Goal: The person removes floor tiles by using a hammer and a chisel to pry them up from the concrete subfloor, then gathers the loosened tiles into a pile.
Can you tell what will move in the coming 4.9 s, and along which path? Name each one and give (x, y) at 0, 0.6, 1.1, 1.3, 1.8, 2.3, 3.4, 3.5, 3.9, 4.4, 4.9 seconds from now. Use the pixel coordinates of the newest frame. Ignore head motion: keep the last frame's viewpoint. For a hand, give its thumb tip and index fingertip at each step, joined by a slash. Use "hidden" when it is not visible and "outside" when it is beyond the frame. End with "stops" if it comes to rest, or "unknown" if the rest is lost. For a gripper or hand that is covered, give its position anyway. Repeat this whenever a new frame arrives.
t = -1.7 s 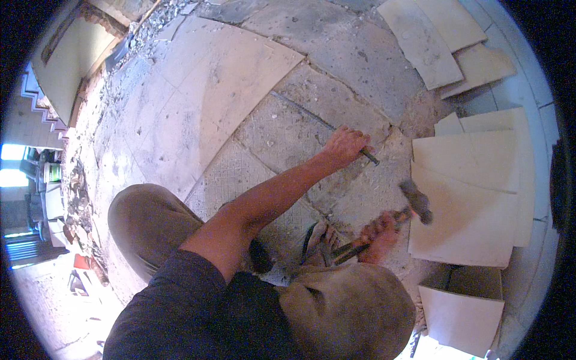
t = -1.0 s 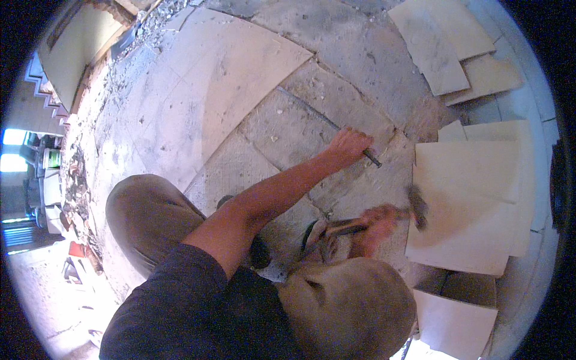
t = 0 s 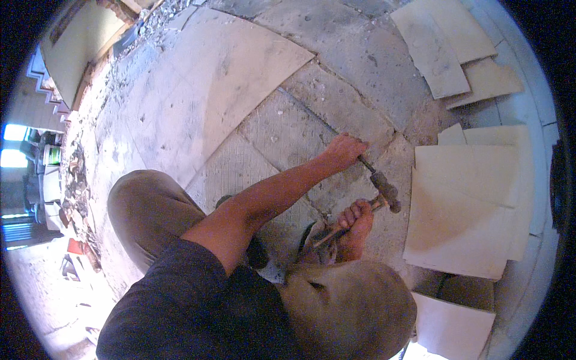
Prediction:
ball-peen hammer with orange and black handle: (362, 211) (365, 221) (371, 223) (368, 219) (356, 214) (359, 212) (366, 215) (372, 216) (377, 226) (373, 226) (372, 229)
long steel chisel: (329, 128) (326, 130) (324, 129) (327, 130) (326, 131) (327, 129) (322, 128) (323, 129) (325, 127) (319, 136) (323, 134)
left hand: (357, 155)/(361, 150) (353, 156)/(358, 150) (351, 157)/(359, 150) (354, 158)/(362, 151) (355, 156)/(359, 151) (349, 172)/(358, 151) (346, 171)/(353, 152) (346, 167)/(349, 153) (349, 163)/(346, 153) (337, 169)/(337, 163) (342, 169)/(345, 163)
right hand: (368, 202)/(367, 210) (369, 210)/(367, 216) (375, 212)/(371, 217) (375, 206)/(371, 211) (368, 203)/(366, 211) (361, 202)/(360, 211) (369, 204)/(370, 210) (374, 205)/(374, 212) (380, 215)/(380, 224) (371, 218)/(368, 225) (373, 217)/(371, 225)

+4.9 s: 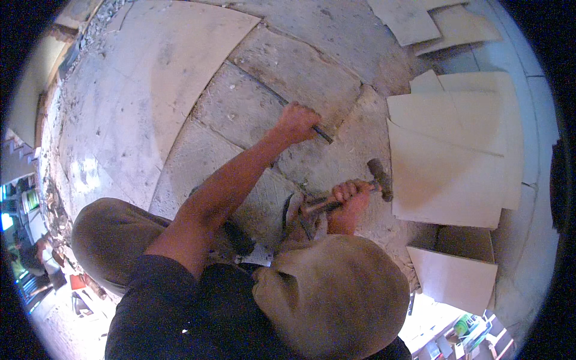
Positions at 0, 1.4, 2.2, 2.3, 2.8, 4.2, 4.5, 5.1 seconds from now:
ball-peen hammer with orange and black handle: (353, 193) (364, 186) (345, 169) stops
long steel chisel: (281, 99) (274, 52) hidden hidden (46, 283) hidden (53, 254) (36, 192)
square cream floor tile: (191, 47) (191, 47) (191, 47) (191, 47) (189, 57) (136, 64) (180, 20) outside
left hand: (309, 132)/(310, 124) (322, 46)/(303, 53) unknown
right hand: (352, 177)/(351, 186) (358, 185)/(354, 188) (289, 30)/(289, 17) (252, 7)/outside (235, 26)/(252, 18) (121, 33)/(128, 23) outside unknown

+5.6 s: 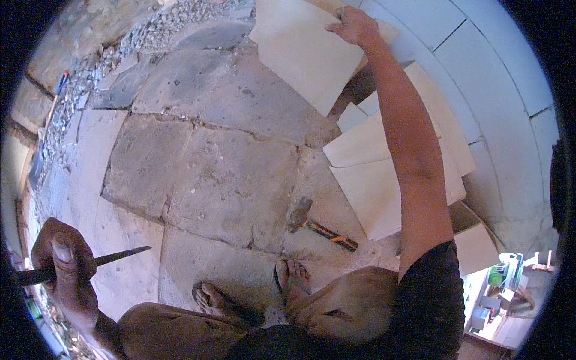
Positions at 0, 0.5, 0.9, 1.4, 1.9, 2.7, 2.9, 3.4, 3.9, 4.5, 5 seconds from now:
ball-peen hammer with orange and black handle: (320, 229) (320, 229) (320, 229) (320, 229) (317, 226) (322, 240) (321, 239) (324, 225) (308, 232) (314, 231) (317, 233)
long steel chisel: (85, 265) (89, 234) (106, 212) (104, 153) (210, 220) (218, 178) (224, 190) (235, 190) (236, 200) (236, 203) (229, 210)
square cream floor tile: (308, 52) (324, 55) (327, 61) (313, 107) stops
left hand: (63, 229)/(77, 253) (83, 199)/(87, 228) (113, 177)/(112, 207) (137, 133)/(140, 158) (252, 213)/(243, 212) (258, 170)/(241, 178) (265, 183)/(244, 190) (272, 192)/(250, 195) (275, 202)/(255, 202) (273, 207)/(253, 207) (269, 211)/(255, 211)
right hand: (331, 27)/(342, 17) (363, 37)/(374, 28) (373, 47)/(383, 37) (325, 151)/(327, 134) (325, 236)/(330, 222) (330, 232)/(326, 240) (329, 231)/(324, 239) (337, 211)/(325, 219) (329, 214)/(318, 226) (325, 217)/(318, 230) (325, 219)/(321, 232)

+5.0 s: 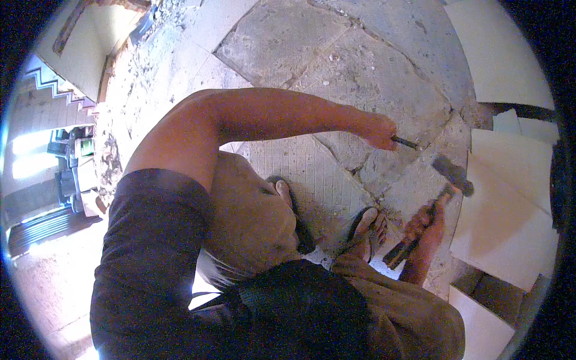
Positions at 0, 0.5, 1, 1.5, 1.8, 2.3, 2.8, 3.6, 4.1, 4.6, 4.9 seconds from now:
ball-peen hammer with orange and black handle: (432, 209) (437, 211) (435, 211) (437, 211) (421, 201) (421, 198) (423, 197) (433, 207) (424, 207) (414, 199) (452, 214)
left hand: (396, 152)/(380, 142) (394, 151)/(380, 139) (390, 151)/(378, 139) (390, 152)/(381, 141) (388, 153)/(377, 140) (384, 151)/(373, 141) (382, 151)/(373, 140) (379, 150)/(371, 141) (372, 143)/(367, 136) (369, 143)/(369, 138) (374, 146)/(371, 142)
right hand: (443, 200)/(432, 210) (447, 200)/(438, 206) (434, 200)/(433, 209) (432, 203)/(430, 210) (420, 198)/(418, 201) (420, 195)/(417, 200) (420, 191)/(421, 197) (432, 200)/(429, 207) (423, 198)/(419, 202) (412, 193)/(412, 202) (447, 200)/(444, 207)

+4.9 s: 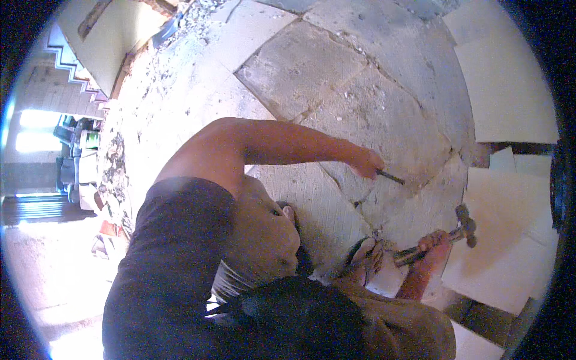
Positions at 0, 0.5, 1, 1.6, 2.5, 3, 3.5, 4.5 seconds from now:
ball-peen hammer with orange and black handle: (441, 241) (445, 239) (439, 241) (430, 235) (407, 227) (403, 224) (401, 223) (415, 235)
right hand: (438, 230)/(435, 237) (444, 229)/(441, 236) (437, 235)/(434, 244) (432, 234)/(429, 241) (407, 224)/(405, 229) (404, 219)/(402, 227) (403, 215)/(402, 221) (416, 229)/(413, 238)

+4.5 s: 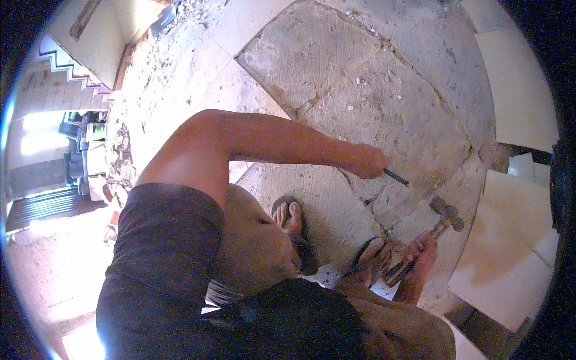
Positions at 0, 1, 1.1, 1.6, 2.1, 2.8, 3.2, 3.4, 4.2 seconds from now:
long steel chisel: (351, 154) (349, 167) (348, 167) (348, 166) (358, 140) (346, 148) (362, 143) (364, 141) (360, 136)
left hand: (381, 177)/(374, 170) (374, 198)/(372, 191) (373, 197)/(370, 191) (374, 198)/(369, 191) (391, 159)/(390, 156) (392, 163)/(395, 155) (421, 142)/(427, 124) (415, 163)/(418, 152) (418, 156)/(418, 147)
right hand: (429, 233)/(425, 243) (430, 231)/(428, 241) (430, 230)/(428, 241) (428, 231)/(428, 244) (432, 231)/(429, 242) (422, 217)/(420, 228) (410, 191)/(409, 201) (410, 193)/(409, 203) (430, 235)/(426, 243)

